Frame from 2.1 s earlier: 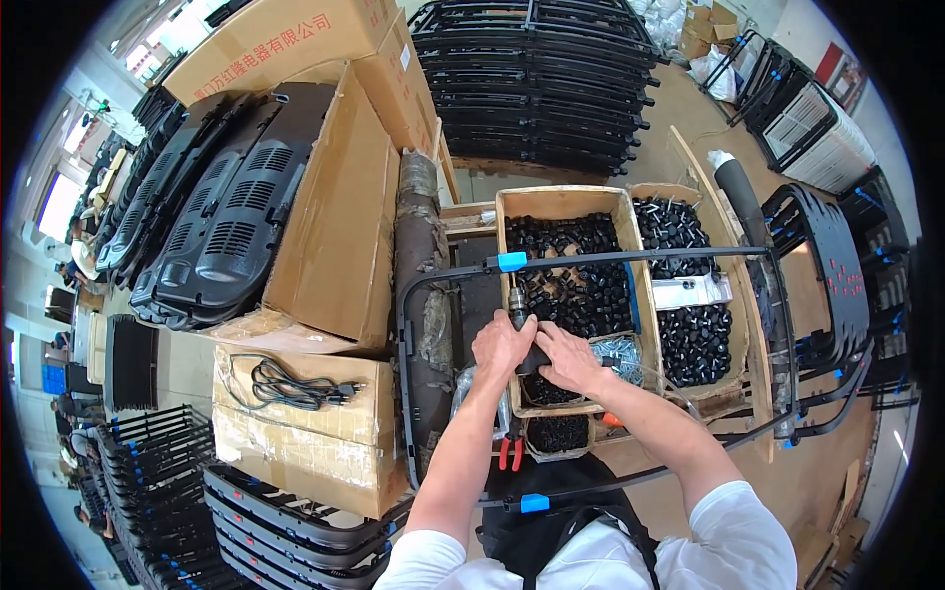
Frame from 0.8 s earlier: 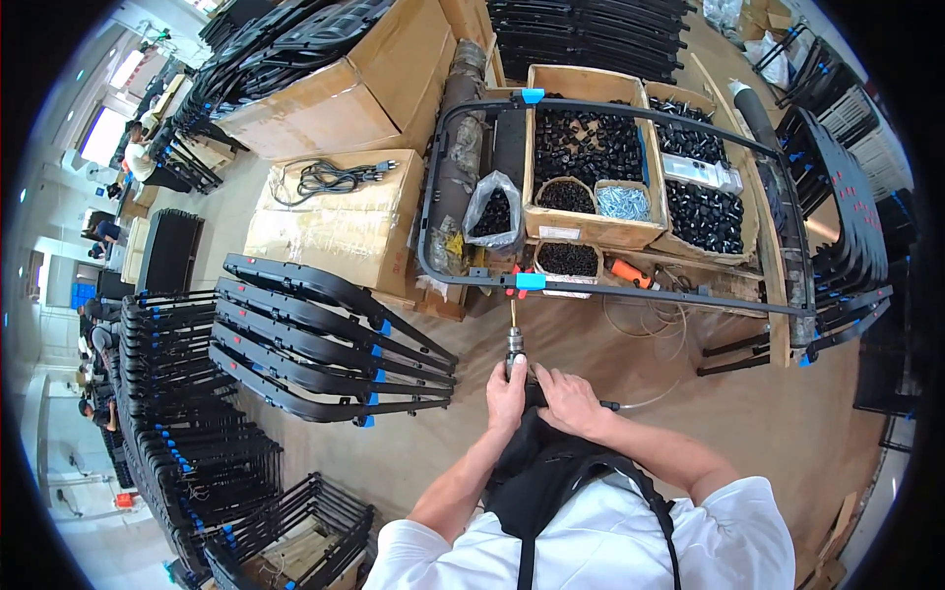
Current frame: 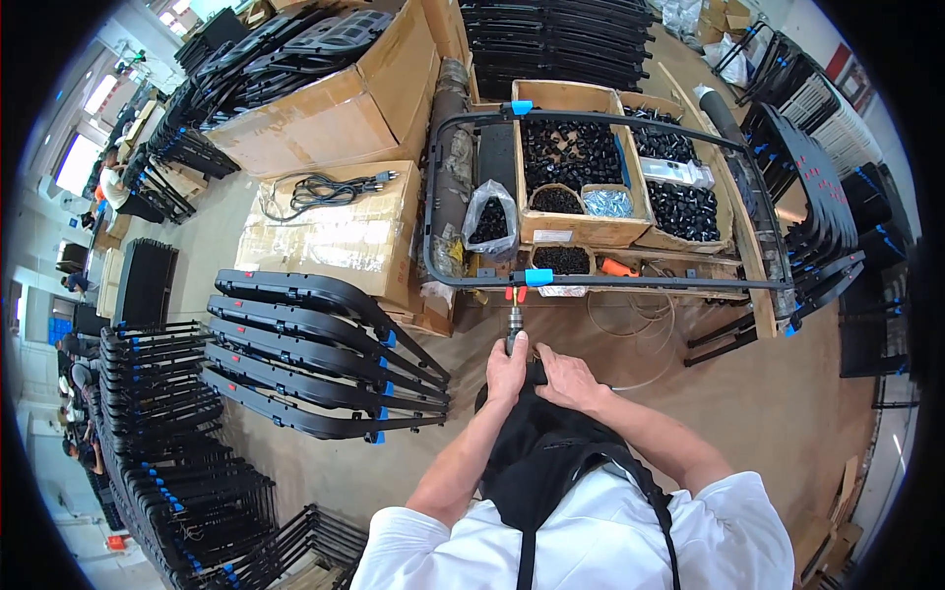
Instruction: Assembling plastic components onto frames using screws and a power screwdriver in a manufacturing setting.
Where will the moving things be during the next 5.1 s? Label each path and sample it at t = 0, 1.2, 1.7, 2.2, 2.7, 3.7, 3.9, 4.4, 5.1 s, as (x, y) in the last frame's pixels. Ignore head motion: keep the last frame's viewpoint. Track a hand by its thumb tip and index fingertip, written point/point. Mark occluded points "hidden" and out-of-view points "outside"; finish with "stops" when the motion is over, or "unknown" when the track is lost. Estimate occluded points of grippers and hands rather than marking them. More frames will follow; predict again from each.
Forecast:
pneumatic drill: (515, 344) (514, 344) (532, 346) (532, 342) (534, 335) (536, 345) (564, 359) (711, 283) (716, 286)
left hand: (522, 334)/(518, 349) (518, 334)/(517, 349) (536, 338)/(535, 354) (534, 333)/(533, 348) (537, 325)/(534, 342) (535, 342)/(538, 355) (557, 356)/(556, 370) (671, 233)/(668, 232) (685, 246)/(689, 244)
right hand: (540, 390)/(542, 347) (536, 389)/(534, 360) (554, 394)/(555, 355) (553, 390)/(556, 351) (554, 382)/(561, 336) (560, 393)/(553, 367) (579, 405)/(577, 374) (696, 317)/(708, 299) (730, 252)/(730, 256)

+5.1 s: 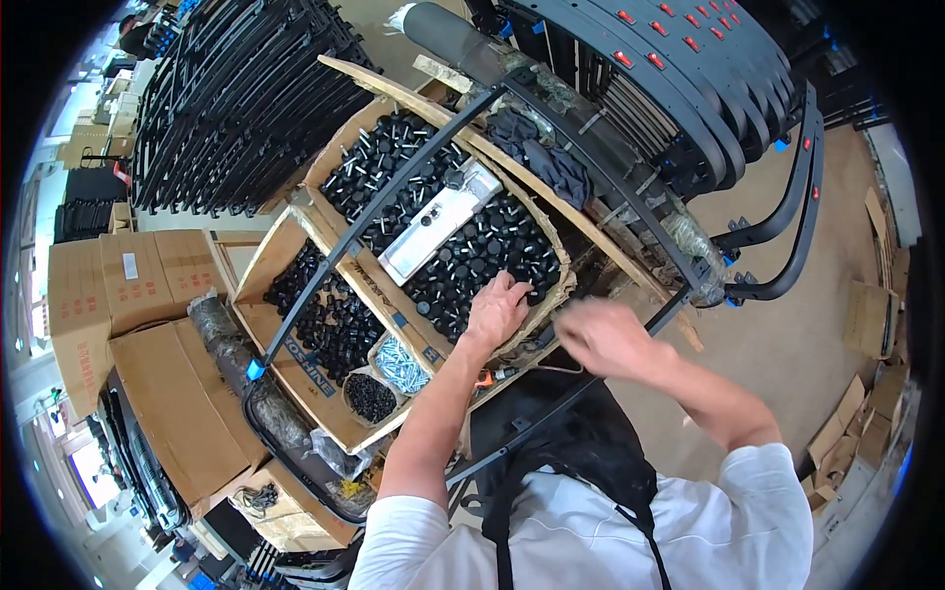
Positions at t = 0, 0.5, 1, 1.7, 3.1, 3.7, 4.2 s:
black threaded foot knob: hidden (519, 289) (489, 125) (505, 90) (499, 84) stops
black threaded foot knob: hidden hidden (597, 308) (679, 317) (701, 290) (704, 296) (708, 300)
left hand: (525, 302)/(530, 288) (519, 312)/(529, 294) (497, 143)/(496, 121) (501, 95)/(511, 78) (500, 84)/(507, 72) stops
right hand: (569, 338)/(575, 337) (539, 287)/(541, 277) (602, 308)/(595, 306) (679, 332)/(682, 307) (692, 299)/(709, 285) (695, 301)/(711, 287) (697, 311)/(720, 301)

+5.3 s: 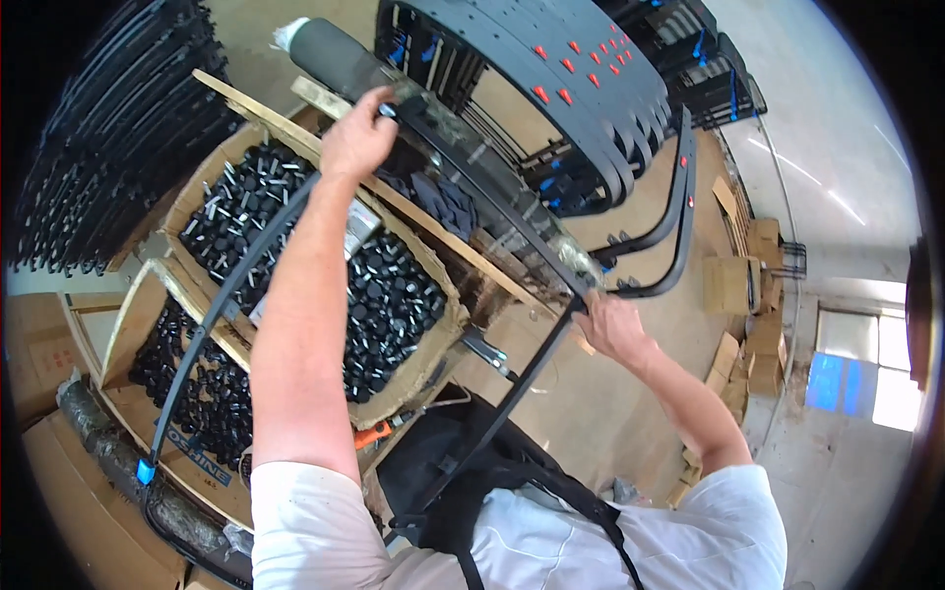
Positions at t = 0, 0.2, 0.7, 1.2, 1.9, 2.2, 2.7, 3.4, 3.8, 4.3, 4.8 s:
black threaded foot knob: hidden hidden hidden hidden hidden (203, 207) (319, 462) (273, 420) (289, 431) (327, 487) (345, 505)
black threaded foot knob: hidden hidden hidden hidden hidden hidden hidden (256, 403) (271, 379) (207, 303) (194, 309)
left hand: (393, 117)/(383, 90) (415, 117)/(379, 79) (390, 110)/(358, 74) (414, 122)/(386, 117) (255, 230)/(259, 217) (196, 211)/(206, 200) (320, 467)/(312, 447) (255, 428)/(271, 405) (267, 433)/(286, 409) (322, 491)/(322, 471) (347, 511)/(339, 492)
right hand: (580, 315)/(595, 307) (578, 311)/(597, 312) (579, 308)/(598, 312) (579, 304)/(596, 312) (585, 305)/(603, 310) (393, 274)/(402, 267) (321, 202)/(323, 196) (250, 402)/(253, 393) (261, 384)/(260, 364) (219, 308)/(199, 303) (181, 323)/(191, 285)

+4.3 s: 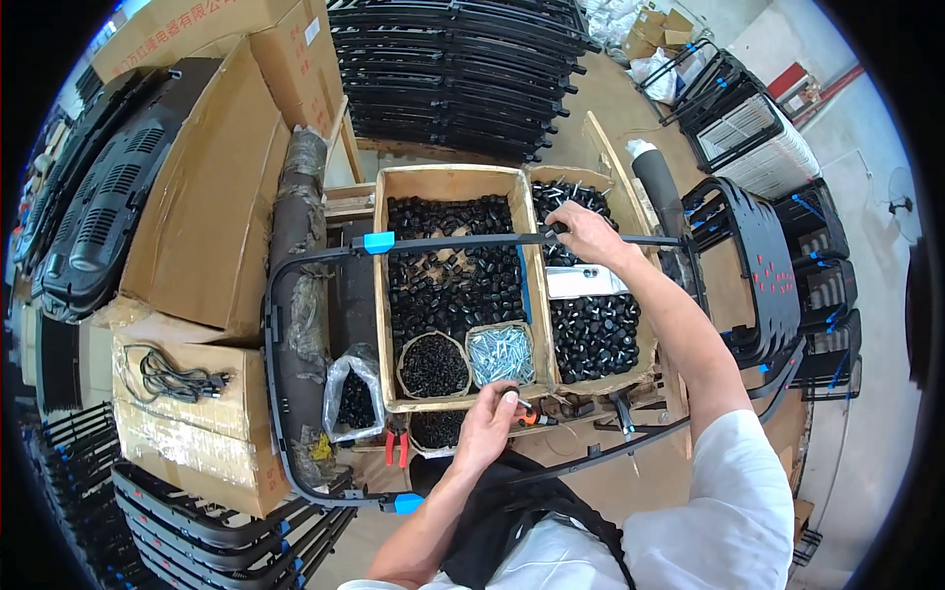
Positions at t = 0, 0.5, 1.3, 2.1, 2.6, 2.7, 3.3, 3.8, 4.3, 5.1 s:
black threaded foot knob: (511, 398) (503, 424) (573, 474) (579, 461) (581, 464) (586, 466) (583, 463) (599, 463) hidden hidden
black threaded foot knob: (558, 227) (540, 221) (527, 213) (540, 208) (533, 202) (553, 217) (548, 210) (551, 199) hidden hidden
left hand: (513, 395)/(515, 386) (506, 427)/(505, 413) (576, 482)/(579, 463) (581, 471)/(583, 459) (585, 472)/(590, 452) (585, 474)/(591, 455) (587, 470)/(586, 451) (601, 468)/(597, 449) (592, 466)/(593, 455) (209, 410)/(209, 410)
right hand: (563, 237)/(551, 222) (531, 217)/(546, 210) (527, 211)/(529, 202) (536, 210)/(557, 209) (540, 214)/(561, 209) (563, 229)/(573, 218) (571, 214)/(570, 211) (561, 209)/(560, 204) (550, 215)/(552, 209) (584, 461)/(581, 440)

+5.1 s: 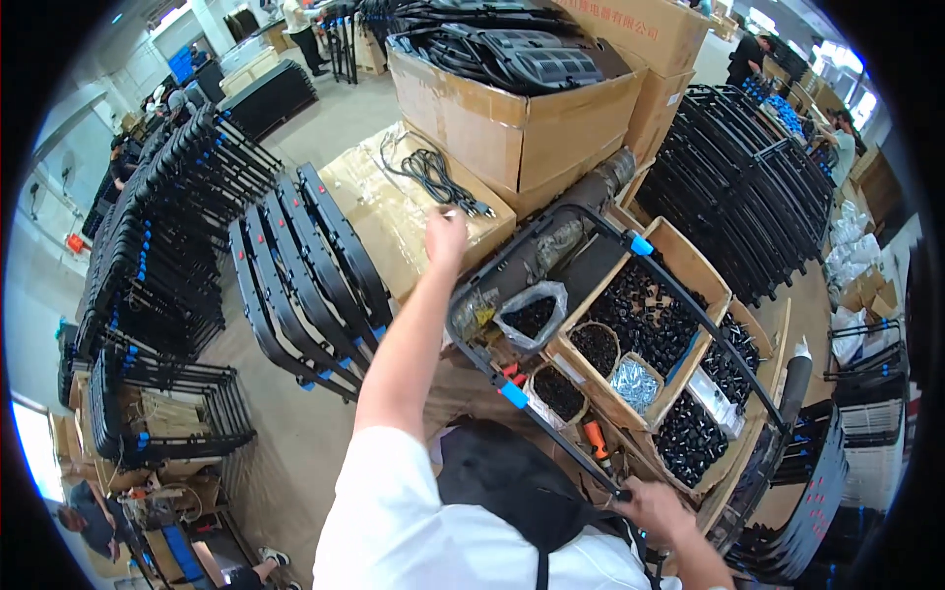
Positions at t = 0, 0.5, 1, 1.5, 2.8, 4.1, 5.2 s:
black power cord: (434, 176) (447, 182) (368, 109) (531, 300) (553, 387) (519, 445) (465, 473)
left hand: (462, 216)/(453, 218) (449, 187)/(443, 195) (360, 93)/(369, 94) (539, 323)/(544, 326) (540, 410)/(534, 403) (496, 454)/(489, 465) (444, 380)/(458, 383)
right hand: (625, 499)/(636, 485) (618, 533)/(639, 532) (629, 533)/(633, 530) (629, 520)/(634, 513) (617, 501)/(635, 503) (675, 345)/(657, 337) (481, 476)/(475, 458)

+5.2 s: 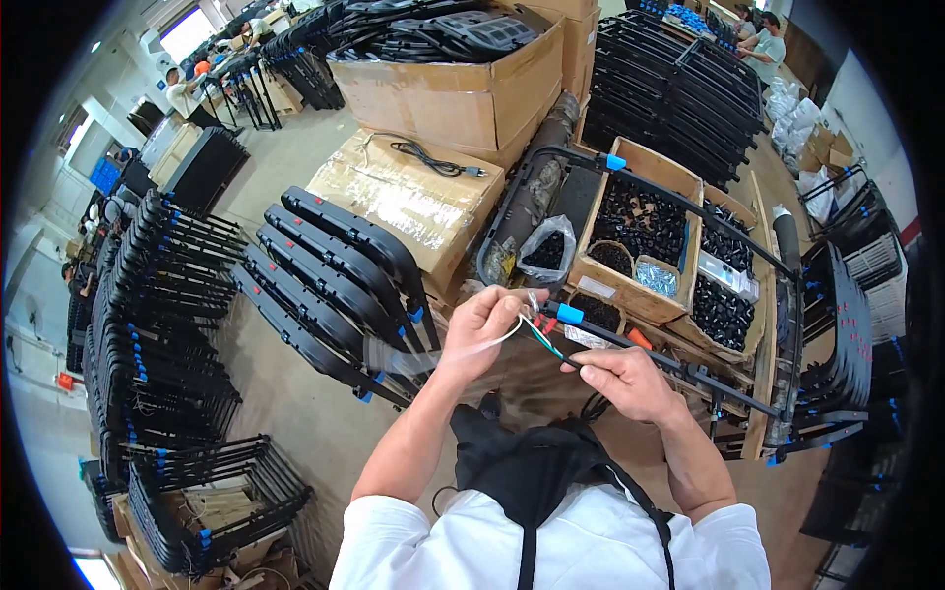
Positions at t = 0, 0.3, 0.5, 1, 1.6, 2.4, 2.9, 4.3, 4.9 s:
black power cord: (579, 364) (558, 363) (548, 367) (522, 354) (516, 364) (506, 337) (499, 341) (497, 347) (504, 332)
left hand: (518, 300)/(526, 305) (512, 294)/(523, 313) (513, 301)/(522, 322) (525, 339)/(522, 339) (518, 352)/(522, 355) (502, 319)/(512, 325) (504, 319)/(512, 330) (497, 369)/(500, 371) (496, 355)/(505, 359)
right hand: (587, 370)/(572, 361) (566, 373)/(555, 367) (559, 374)/(550, 364) (529, 352)/(531, 358) (519, 366)/(522, 370) (507, 344)/(506, 352) (497, 345)/(498, 356) (503, 321)/(505, 330) (539, 268)/(537, 280)

